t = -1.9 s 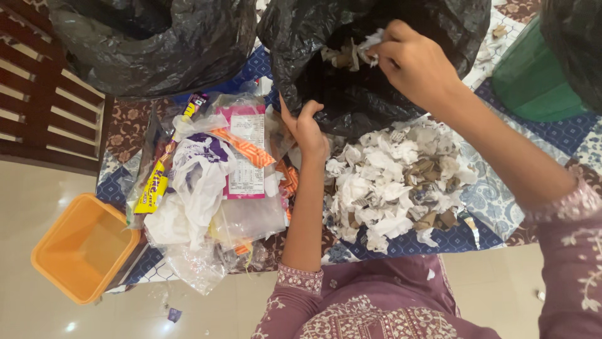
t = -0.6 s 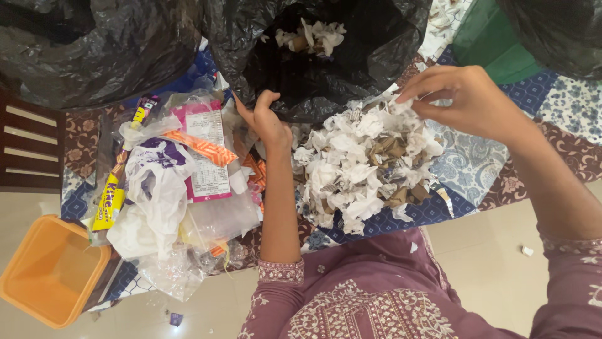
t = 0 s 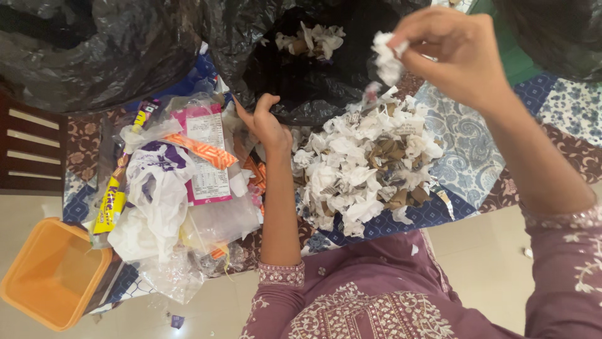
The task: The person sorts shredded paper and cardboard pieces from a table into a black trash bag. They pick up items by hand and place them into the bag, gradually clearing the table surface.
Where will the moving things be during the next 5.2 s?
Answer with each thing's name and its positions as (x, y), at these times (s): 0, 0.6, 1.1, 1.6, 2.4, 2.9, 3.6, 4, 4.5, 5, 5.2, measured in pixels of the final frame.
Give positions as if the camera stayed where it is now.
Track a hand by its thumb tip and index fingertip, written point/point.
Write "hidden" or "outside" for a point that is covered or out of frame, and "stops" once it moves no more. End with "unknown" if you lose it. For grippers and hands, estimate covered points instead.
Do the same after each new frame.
crumpled white paper scrap: (387, 57) (311, 43) (320, 57) hidden hidden hidden hidden hidden hidden hidden hidden
white tissue wad: hidden hidden hidden hidden (393, 101) (406, 85) (442, 106) (434, 110) (464, 127) hidden hidden
right hand: (403, 52)/(393, 45) (322, 56)/(306, 47) (330, 67)/(319, 61) (367, 54)/(352, 47) (399, 97)/(404, 86) (430, 83)/(423, 72) (474, 98)/(460, 90) (435, 122)/(440, 82) (461, 139)/(461, 114) (435, 123)/(462, 83) (443, 111)/(457, 106)

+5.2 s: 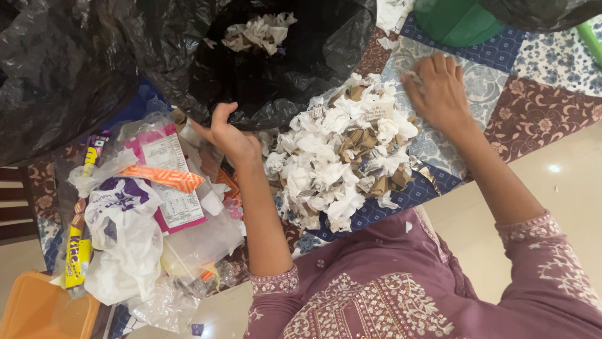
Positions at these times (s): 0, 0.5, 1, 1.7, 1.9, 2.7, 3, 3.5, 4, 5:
torn white paper piece: hidden hidden hidden hidden hidden (404, 130) (444, 104) (427, 126) (436, 120) (237, 23)
right hand: (406, 81)/(420, 72) (418, 76)/(415, 71) (410, 80)/(423, 99) (282, 32)/(247, 22) (314, 27)/(282, 26) (409, 134)/(406, 116) (452, 114)/(440, 98) (416, 144)/(414, 117) (431, 125)/(428, 113) (257, 36)/(254, 27)

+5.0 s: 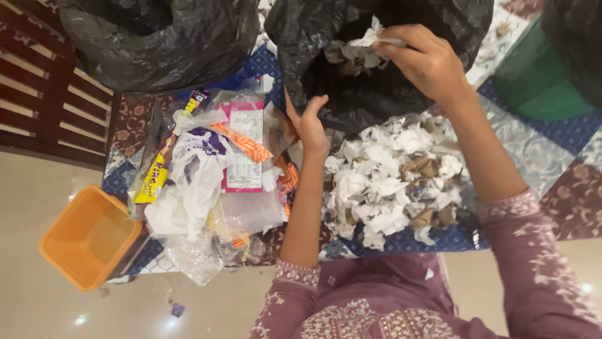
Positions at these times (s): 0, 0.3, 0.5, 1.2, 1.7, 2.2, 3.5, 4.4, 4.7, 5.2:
torn white paper piece: (370, 38) (386, 44) (415, 36) hidden hidden hidden hidden hidden hidden hidden
crumpled white paper strip: hidden hidden hidden hidden (418, 104) (439, 103) (451, 106) (477, 15) (430, 17) hidden
left hand: (322, 99)/(290, 83) (329, 97)/(290, 70) (328, 100)/(290, 72) (321, 106)/(286, 101) (326, 96)/(303, 93) (317, 99)/(290, 96) (315, 97)/(296, 92) (318, 95)/(292, 88) (320, 94)/(302, 90) (322, 94)/(300, 89)
right hand: (380, 53)/(383, 45) (402, 60)/(398, 53) (431, 54)/(423, 49) (427, 110)/(413, 87) (409, 129)/(388, 113) (427, 129)/(409, 109) (469, 100)/(443, 102) (492, 33)/(474, 33) (435, 32)/(421, 26) (425, 124)/(410, 106)

